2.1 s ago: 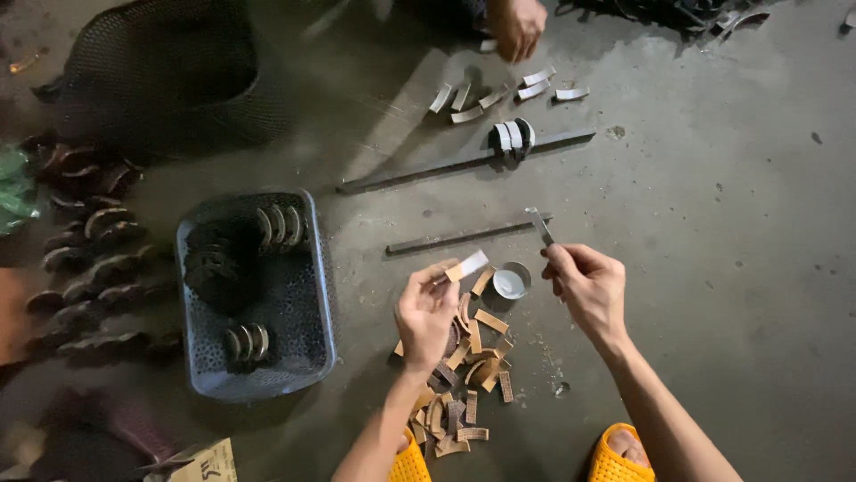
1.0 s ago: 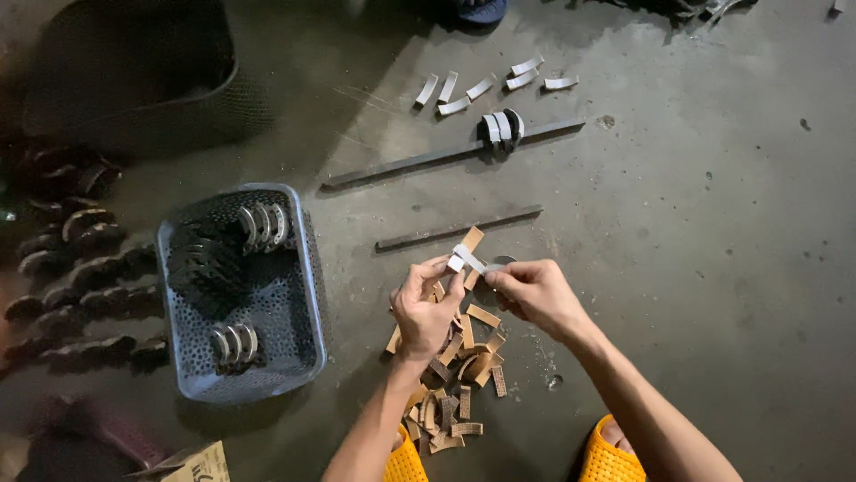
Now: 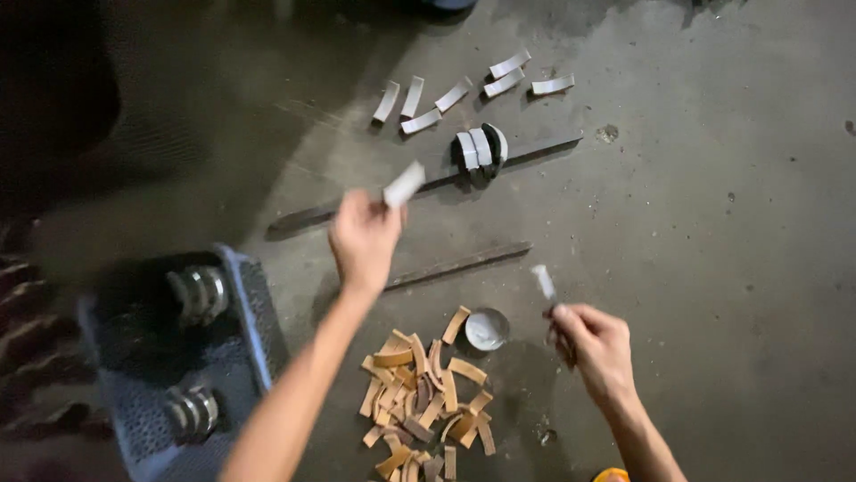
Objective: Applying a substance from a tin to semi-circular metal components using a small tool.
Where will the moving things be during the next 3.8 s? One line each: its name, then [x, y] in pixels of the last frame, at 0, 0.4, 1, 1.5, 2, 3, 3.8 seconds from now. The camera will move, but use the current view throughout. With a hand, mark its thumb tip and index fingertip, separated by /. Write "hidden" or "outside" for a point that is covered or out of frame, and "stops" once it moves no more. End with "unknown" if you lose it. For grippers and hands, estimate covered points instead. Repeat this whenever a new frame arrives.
small metal spatula: [548, 291] [567, 318] [507, 327] [505, 340] [511, 344] [512, 371] [470, 431]
curved brake lining strip: [404, 185] [445, 53] [438, 76] stops
semi-circular metal brake shoe: hidden hidden hidden hidden hidden [365, 421] [403, 432]
left hand: [401, 207]/[382, 203] [430, 72]/[415, 50] [485, 338]/[470, 283] [486, 346]/[468, 295] [150, 340]/[137, 353] [386, 446]/[402, 405] [436, 450]/[436, 420]
right hand: [559, 314]/[548, 322] [579, 338]/[566, 345] [527, 334]/[535, 345] [520, 353]/[513, 362] [528, 360]/[538, 353] [533, 394]/[524, 397] [509, 456]/[509, 452]

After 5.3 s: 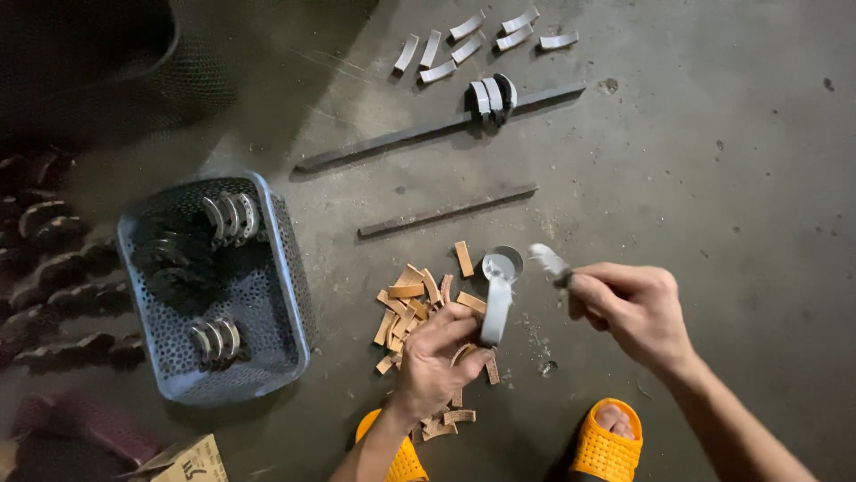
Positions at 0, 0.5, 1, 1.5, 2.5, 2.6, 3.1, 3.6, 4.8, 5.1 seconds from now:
small metal spatula: [558, 269] [546, 194] [561, 204] [527, 190] [448, 236] [460, 249] [462, 297] [468, 307] [514, 232] [554, 175]
semi-circular metal brake shoe: [496, 308] [451, 138] [494, 91] [521, 91] stops
semi-circular metal brake shoe: hidden hidden hidden hidden [219, 271] [320, 263] [422, 287] [422, 284] [485, 243] [489, 113]
left hand: [488, 358]/[496, 334] [458, 170]/[455, 164] [502, 120]/[501, 110] [477, 165]/[481, 156] [270, 288]/[271, 296] [352, 289]/[353, 290] [448, 336]/[449, 319] [446, 329]/[440, 310] [483, 295]/[488, 277] [491, 150]/[485, 143]
right hand: [573, 284]/[561, 288] [557, 217]/[554, 207] [569, 227]/[565, 214] [538, 215]/[534, 201] [463, 251]/[459, 249] [481, 261]/[470, 270] [481, 309]/[476, 316] [489, 319]/[490, 317] [532, 244]/[527, 226] [562, 195]/[556, 191]

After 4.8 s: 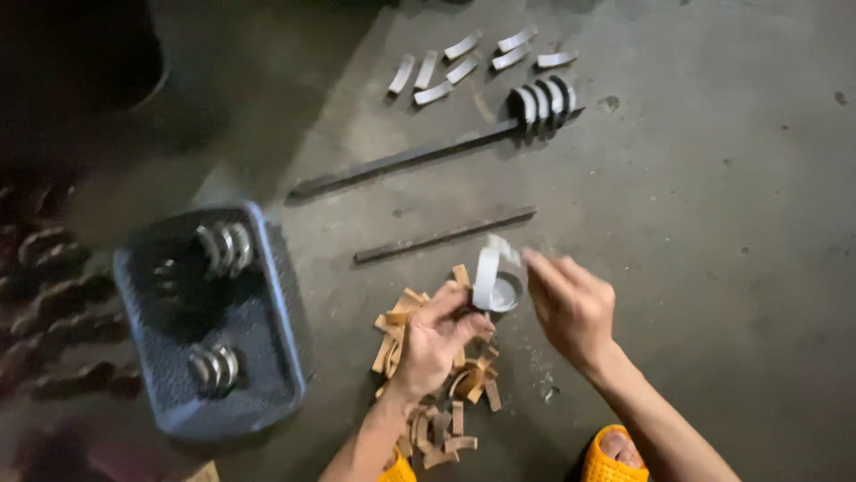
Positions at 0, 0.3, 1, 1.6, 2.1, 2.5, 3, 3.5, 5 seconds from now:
small metal spatula: [516, 258] [557, 197] [480, 233] [427, 274] [455, 281] [468, 328] [480, 339] [496, 314] [538, 197]
semi-circular metal brake shoe: [486, 277] [490, 133] [507, 117] stops
semi-circular metal brake shoe: hidden hidden hidden hidden [312, 288] [432, 321] [429, 321] [455, 344] [492, 125]
left hand: [484, 323]/[489, 306] [492, 168]/[486, 161] [400, 240]/[392, 226] [179, 231]/[175, 242] [363, 310]/[356, 289] [453, 356]/[454, 338] [452, 356]/[447, 334] [465, 375]/[467, 350] [498, 160]/[491, 142]
right hand: [535, 271]/[529, 254] [565, 218]/[559, 213] [492, 255]/[494, 241] [439, 292]/[439, 277] [476, 292]/[463, 292] [492, 340]/[484, 343] [507, 353]/[504, 348] [516, 334]/[511, 331] [547, 219]/[542, 213]

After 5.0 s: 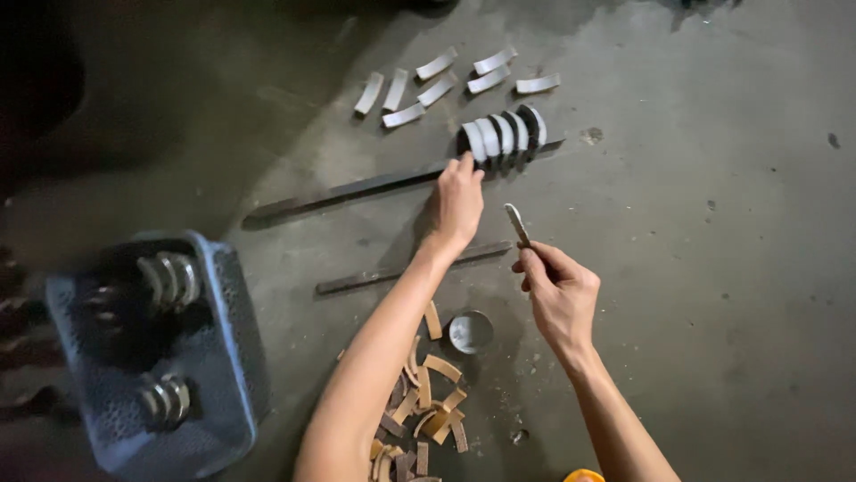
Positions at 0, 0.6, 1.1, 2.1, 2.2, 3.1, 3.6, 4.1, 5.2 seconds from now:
small metal spatula: [519, 229] [388, 300] [412, 320] [455, 378] [456, 396] [472, 371] [505, 347] [516, 256] [413, 301]
semi-circular metal brake shoe: hidden hidden [108, 323] [394, 408] [392, 410] [430, 434] [421, 405] [453, 184] [464, 150]
left hand: [480, 175]/[474, 156] [108, 338]/[94, 345] [129, 316]/[131, 323] [417, 432]/[416, 409] [417, 432]/[416, 405] [430, 444]/[431, 415] [433, 430]/[441, 414] [453, 212]/[450, 201] [143, 293]/[140, 309]
right hand: [528, 253]/[523, 246] [402, 320]/[402, 301] [421, 334]/[420, 320] [479, 398]/[473, 394] [481, 419]/[478, 411] [493, 393]/[490, 394] [524, 375]/[512, 366] [526, 281]/[520, 272] [429, 323]/[428, 303]

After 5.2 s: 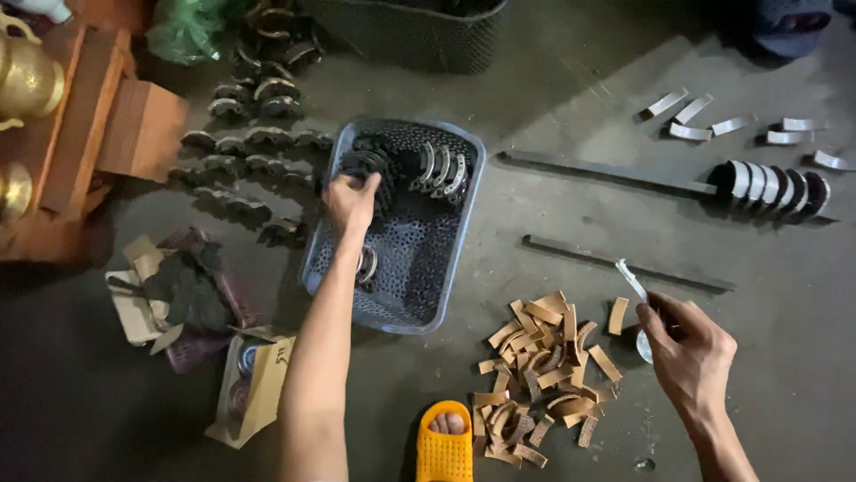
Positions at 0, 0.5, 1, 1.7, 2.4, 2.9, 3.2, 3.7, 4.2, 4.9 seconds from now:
small metal spatula: [637, 285] [665, 305] [687, 370] [694, 382] [703, 374] [746, 366] [699, 374] [693, 380] [679, 384] [697, 380]
semi-circular metal brake shoe: hidden [435, 209] [708, 349] [725, 356] [703, 385] [707, 384] [707, 372] [696, 368] [702, 361] [708, 382]
left hand: [376, 178]/[362, 191] [433, 237]/[434, 238] [665, 385]/[662, 366] [676, 392]/[671, 370] [644, 401]/[655, 382] [649, 407]/[664, 393] [657, 400]/[668, 387] [653, 400]/[655, 382] [665, 397]/[661, 377] [654, 401]/[661, 383]
right hand: [646, 311]/[650, 293] [673, 321]/[679, 313] [707, 387]/[693, 396] [727, 401]/[709, 405] [731, 400]/[721, 421] [756, 388]/[742, 419] [717, 392]/[701, 419] [721, 399]/[710, 421] [703, 406]/[688, 417] [724, 398]/[711, 414]

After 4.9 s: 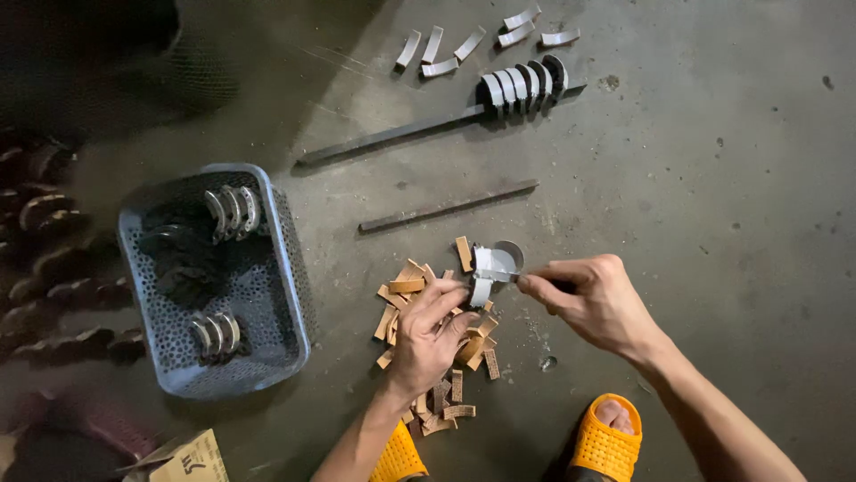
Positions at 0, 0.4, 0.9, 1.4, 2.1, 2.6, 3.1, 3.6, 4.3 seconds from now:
small metal spatula: [506, 276] [520, 260] [531, 205] [523, 250] [508, 267] [466, 258] [462, 264] [508, 282] [498, 299]
semi-circular metal brake shoe: [481, 280] [495, 277] [474, 90] [475, 97] stops
semi-circular metal brake shoe: hidden hidden hidden hidden hidden hidden [159, 253] [437, 266] [455, 269]
left hand: [480, 313]/[481, 295] [487, 316]/[488, 302] [476, 117]/[467, 106] [507, 284]/[487, 213] [496, 267]/[478, 219] [193, 255]/[190, 257] [147, 252]/[150, 250] [459, 315]/[448, 302] [469, 323]/[466, 309]
right hand: [527, 280]/[527, 298] [539, 269]/[543, 286] [541, 221]/[532, 228] [542, 260]/[545, 265] [518, 273]/[521, 291] [482, 274]/[486, 264] [480, 279]/[483, 250] [526, 293]/[527, 315] [532, 317]/[528, 311]

